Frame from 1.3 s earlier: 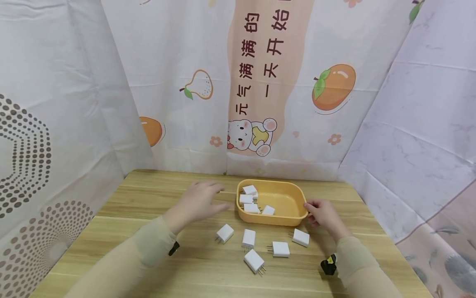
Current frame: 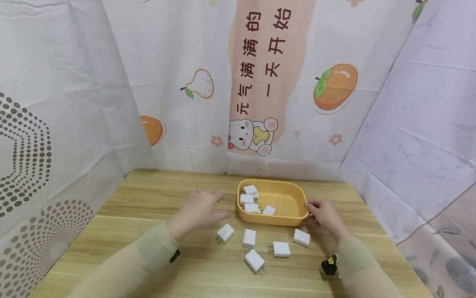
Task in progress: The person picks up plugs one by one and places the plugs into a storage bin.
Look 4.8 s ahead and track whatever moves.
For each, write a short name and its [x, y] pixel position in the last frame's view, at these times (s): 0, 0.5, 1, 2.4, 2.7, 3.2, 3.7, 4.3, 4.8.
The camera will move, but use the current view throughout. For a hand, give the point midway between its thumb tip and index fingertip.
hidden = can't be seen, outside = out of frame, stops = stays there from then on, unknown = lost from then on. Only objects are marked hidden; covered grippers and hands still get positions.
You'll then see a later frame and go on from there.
white charger plug: [225, 233] [225, 233] [227, 231] [230, 231] [230, 232] [230, 231] [230, 229] [229, 212] [229, 208]
left hand: [232, 208] [233, 218] [230, 235] [229, 238] [229, 239] [229, 239] [230, 236] [233, 219] [235, 211]

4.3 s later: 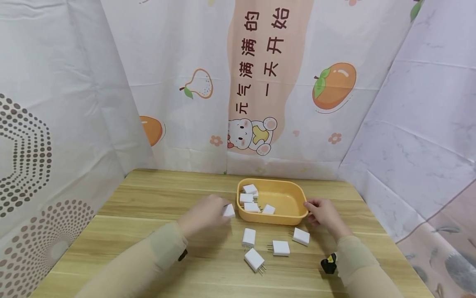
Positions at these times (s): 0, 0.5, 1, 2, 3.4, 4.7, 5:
white charger plug: [228, 211] [228, 207] [232, 206] [252, 195] [270, 197] [269, 205] [269, 205]
left hand: [232, 218] [235, 210] [237, 208] [256, 200] [274, 204] [277, 203] [279, 202]

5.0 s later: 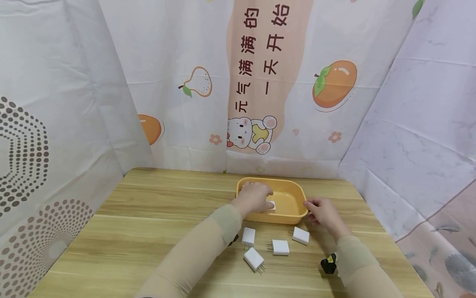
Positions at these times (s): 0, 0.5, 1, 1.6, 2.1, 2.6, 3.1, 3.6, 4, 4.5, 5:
left hand: [278, 201] [276, 201] [271, 206] [259, 210] [241, 210] [241, 215] [244, 223] [250, 233] [252, 240] stops

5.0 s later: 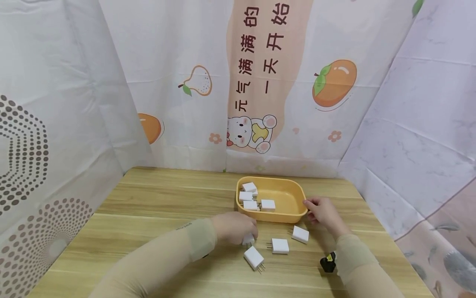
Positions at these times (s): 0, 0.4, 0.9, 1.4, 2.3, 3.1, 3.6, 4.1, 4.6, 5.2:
white charger plug: [248, 238] [248, 239] [247, 239] [245, 230] [236, 210] [238, 205] [243, 197] [253, 190] [262, 188] [265, 190]
left hand: [252, 241] [251, 242] [250, 243] [252, 236] [243, 214] [245, 207] [251, 200] [260, 193] [267, 190] [269, 194]

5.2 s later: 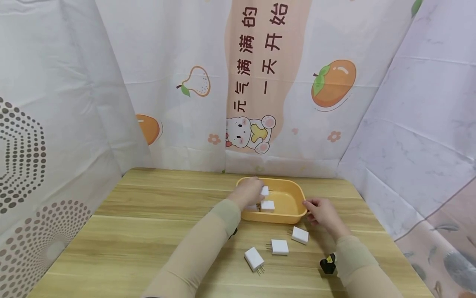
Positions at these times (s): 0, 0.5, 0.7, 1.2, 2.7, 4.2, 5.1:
left hand: [268, 195] [269, 194] [268, 194] [268, 195] [268, 202] [246, 214] [258, 243]

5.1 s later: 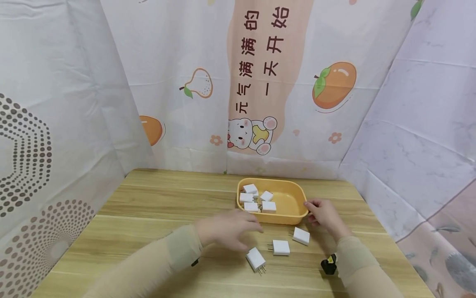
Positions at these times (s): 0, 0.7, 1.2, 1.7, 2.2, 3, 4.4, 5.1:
white charger plug: [256, 259] [256, 259] [256, 260] [257, 261] [258, 261] [258, 261] [262, 245] [260, 238]
left hand: [260, 243] [263, 257] [259, 265] [258, 265] [259, 265] [260, 265] [268, 251] [266, 243]

